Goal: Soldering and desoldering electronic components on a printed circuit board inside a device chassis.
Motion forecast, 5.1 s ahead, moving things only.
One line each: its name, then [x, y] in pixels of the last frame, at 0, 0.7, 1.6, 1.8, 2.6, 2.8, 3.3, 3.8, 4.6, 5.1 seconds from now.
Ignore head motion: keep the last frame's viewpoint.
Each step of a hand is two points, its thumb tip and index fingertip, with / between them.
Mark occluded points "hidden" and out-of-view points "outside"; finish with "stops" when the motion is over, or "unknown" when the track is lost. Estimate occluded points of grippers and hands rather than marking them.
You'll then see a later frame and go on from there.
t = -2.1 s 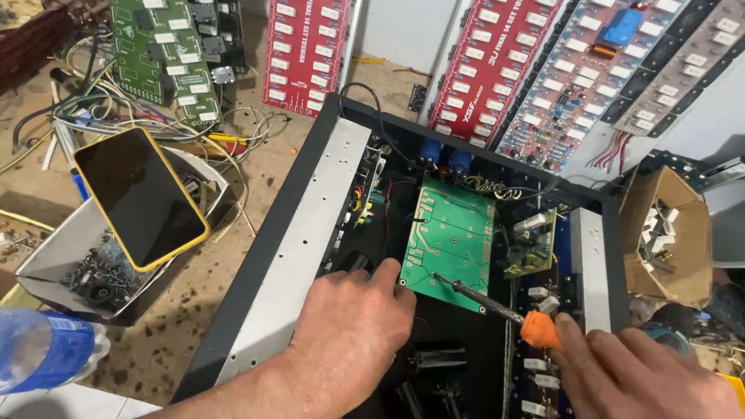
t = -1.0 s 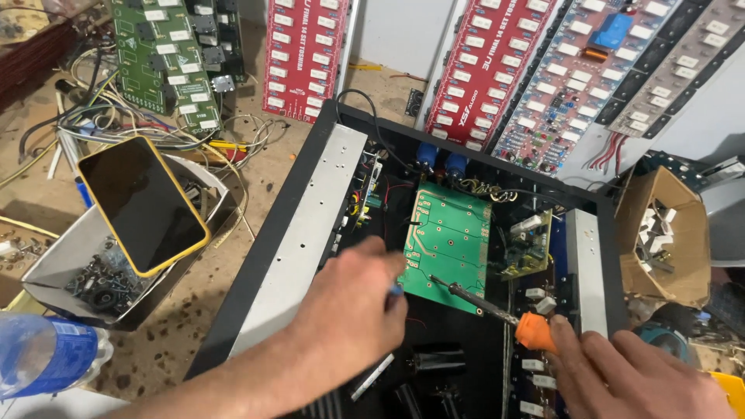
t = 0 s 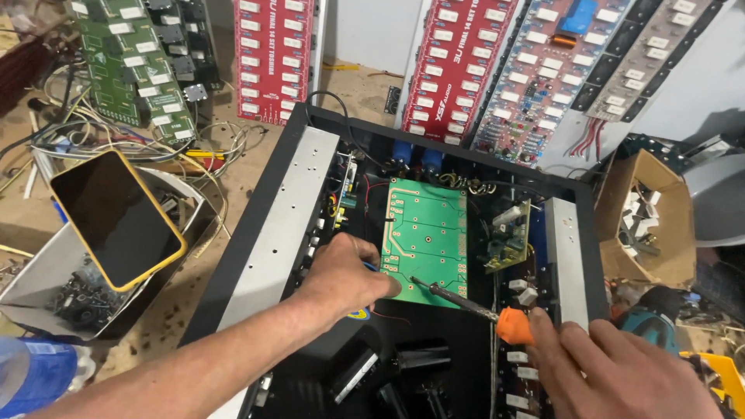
orange-handled soldering iron: [512, 325] [514, 306] [502, 275] [502, 275] [530, 272] [543, 257] [528, 218] [467, 250] [463, 265] [466, 267]
green rectangular circuit board: [426, 242] [424, 243] [427, 242] [426, 242] [427, 242] [428, 244] [430, 244] [437, 252] stops
blue solder wire spool: [367, 270] [368, 269] [369, 267] [370, 267] [370, 267] [371, 268] [369, 269] [371, 277] [357, 319] [364, 327]
left hand: [391, 293]/[377, 283] [388, 292]/[382, 277] [387, 291]/[385, 277] [386, 290]/[382, 282] [389, 291]/[385, 267] [389, 291]/[385, 280] [393, 292]/[386, 278] [387, 296]/[384, 295] [371, 313]/[385, 295] [374, 325]/[388, 306]
right hand: [548, 384]/[529, 316] [569, 337]/[534, 291] [558, 297]/[518, 260] [554, 294]/[523, 261] [592, 284]/[557, 253] [598, 261]/[574, 244] [540, 248]/[541, 243] [468, 275]/[459, 283] [455, 292]/[485, 311] [458, 293]/[490, 314]

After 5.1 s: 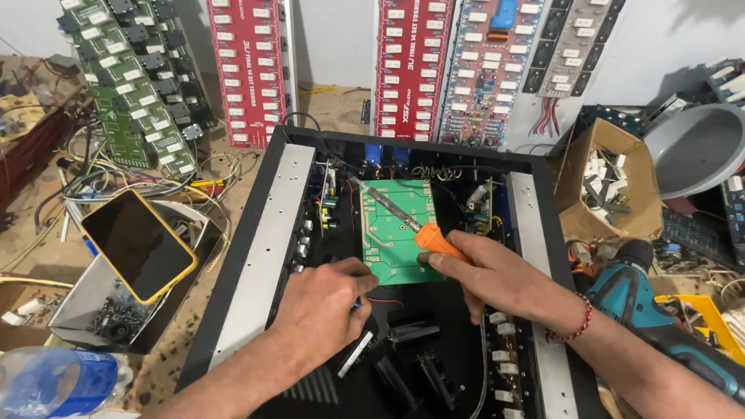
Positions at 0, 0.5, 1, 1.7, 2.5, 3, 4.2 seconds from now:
orange-handled soldering iron: [430, 237] [450, 242] [442, 205] [417, 228] [408, 268] [410, 275] [485, 305]
green rectangular circuit board: [400, 232] [401, 239] [406, 242] [394, 240] [394, 268] [390, 268] [371, 265]
blue solder wire spool: [355, 305] [367, 315] [361, 315] [346, 280] [340, 330] [336, 363] hidden
left hand: [364, 301]/[375, 285] [372, 311]/[377, 306] [369, 318]/[377, 298] [358, 288]/[365, 271] [346, 364]/[355, 340] [348, 363]/[358, 335] [360, 360]/[353, 349]
right hand: [425, 260]/[456, 274] [456, 266]/[472, 271] [452, 246]/[469, 239] [429, 271]/[443, 251] [429, 308]/[444, 286] [431, 314]/[447, 290] [520, 342]/[499, 290]

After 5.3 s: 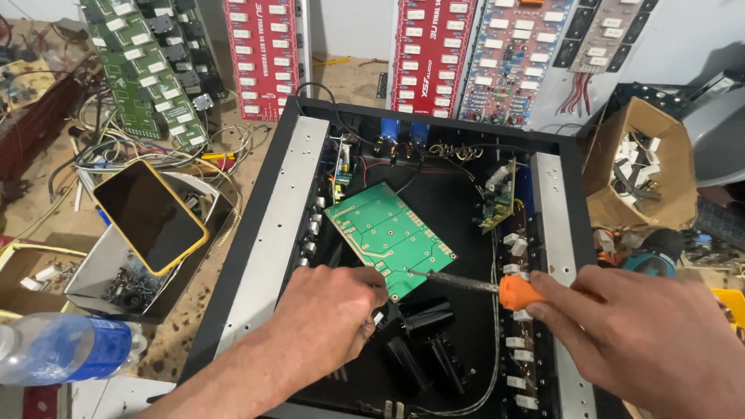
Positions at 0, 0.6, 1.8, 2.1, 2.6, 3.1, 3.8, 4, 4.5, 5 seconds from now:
orange-handled soldering iron: [514, 292] [534, 277] [512, 291] [513, 290] [529, 280] [534, 284] [521, 291] [520, 292] stops
blue solder wire spool: hidden [369, 285] hidden hidden [360, 292] [358, 295] [367, 298] [367, 298] [371, 298] hidden
left hand: [356, 317]/[376, 307] [370, 293]/[375, 286] [354, 284]/[357, 290] [355, 286]/[356, 292] [351, 283]/[350, 289] [349, 289]/[358, 292] [353, 291]/[354, 297] stops
right hand: [548, 325]/[531, 280] [570, 311]/[552, 263] [540, 314]/[531, 280] [544, 316]/[529, 279] [567, 312]/[552, 268] [569, 316]/[554, 272] [547, 317]/[544, 282] [549, 317]/[542, 280] [548, 315]/[538, 282] [542, 313]/[531, 277]

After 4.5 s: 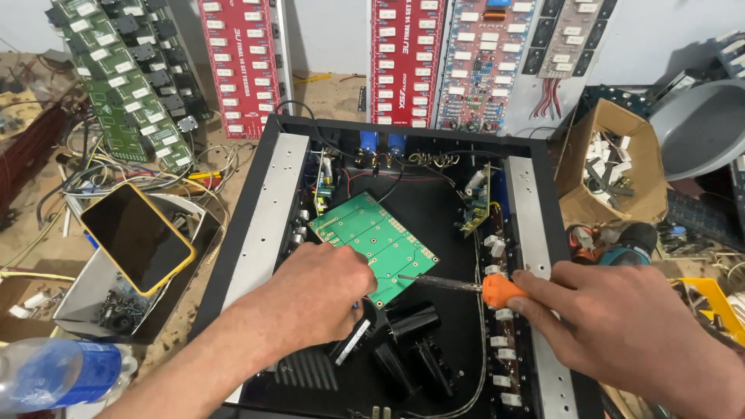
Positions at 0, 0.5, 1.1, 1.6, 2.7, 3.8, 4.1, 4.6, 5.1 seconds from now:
left hand: [343, 302]/[342, 304] [342, 298]/[339, 300] [344, 298]/[342, 298] [354, 298]/[349, 298] [363, 296]/[360, 291] [361, 292]/[372, 287] [353, 288]/[367, 286] [360, 288]/[372, 287] [361, 290]/[373, 288]
right hand: [526, 312]/[515, 280] [520, 310]/[509, 276] [514, 309]/[504, 279] stops

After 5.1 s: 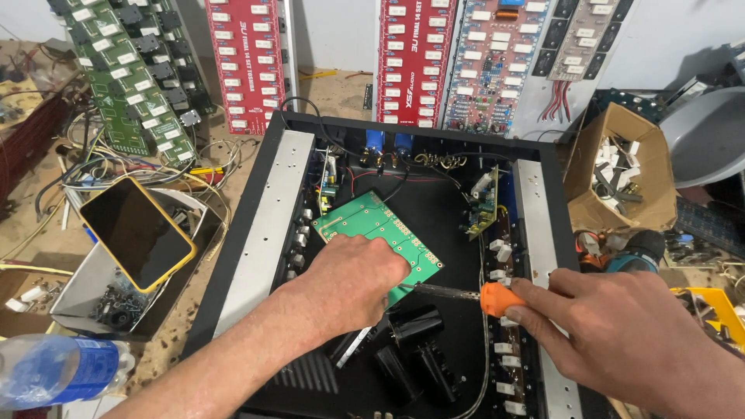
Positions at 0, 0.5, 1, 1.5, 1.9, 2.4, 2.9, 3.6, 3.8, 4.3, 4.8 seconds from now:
orange-handled soldering iron: [495, 299] [495, 299] [495, 299] [505, 292] [501, 296] [497, 299] [491, 302] [493, 307] [495, 313] [501, 322] [502, 321]
blue solder wire spool: hidden hidden hidden [79, 284] [157, 329] [187, 316] stops
left hand: [365, 293]/[377, 291] [361, 291]/[374, 291] [362, 288]/[365, 287] [97, 271]/[91, 254] [170, 340]/[152, 309] [197, 342]/[169, 297] [277, 410]/[297, 349] [374, 286]/[364, 294] [382, 299]/[382, 295] stops
right hand: [526, 324]/[508, 283] [528, 325]/[507, 284] [527, 324]/[511, 283] [527, 306]/[522, 281] [537, 327]/[517, 283] [530, 326]/[515, 285] [522, 330]/[505, 285] [527, 340]/[505, 294] [530, 345]/[510, 299] [533, 355]/[514, 309] [539, 358]/[519, 303]

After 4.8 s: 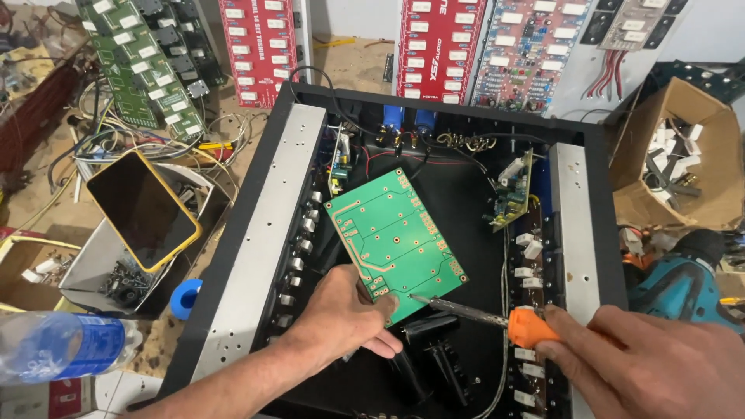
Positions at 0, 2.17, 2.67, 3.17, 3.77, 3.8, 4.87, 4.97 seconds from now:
orange-handled soldering iron: [525, 327] outside outside hidden hidden hidden hidden hidden
green rectangular circuit board: [396, 244] hidden [412, 227] [427, 239] [520, 284] [519, 276] [488, 321] [486, 335]
right hand: [565, 371]/[547, 309] outside outside outside [662, 323]/[640, 321] [651, 320]/[636, 318] [537, 334]/[552, 353] [538, 330]/[561, 362]

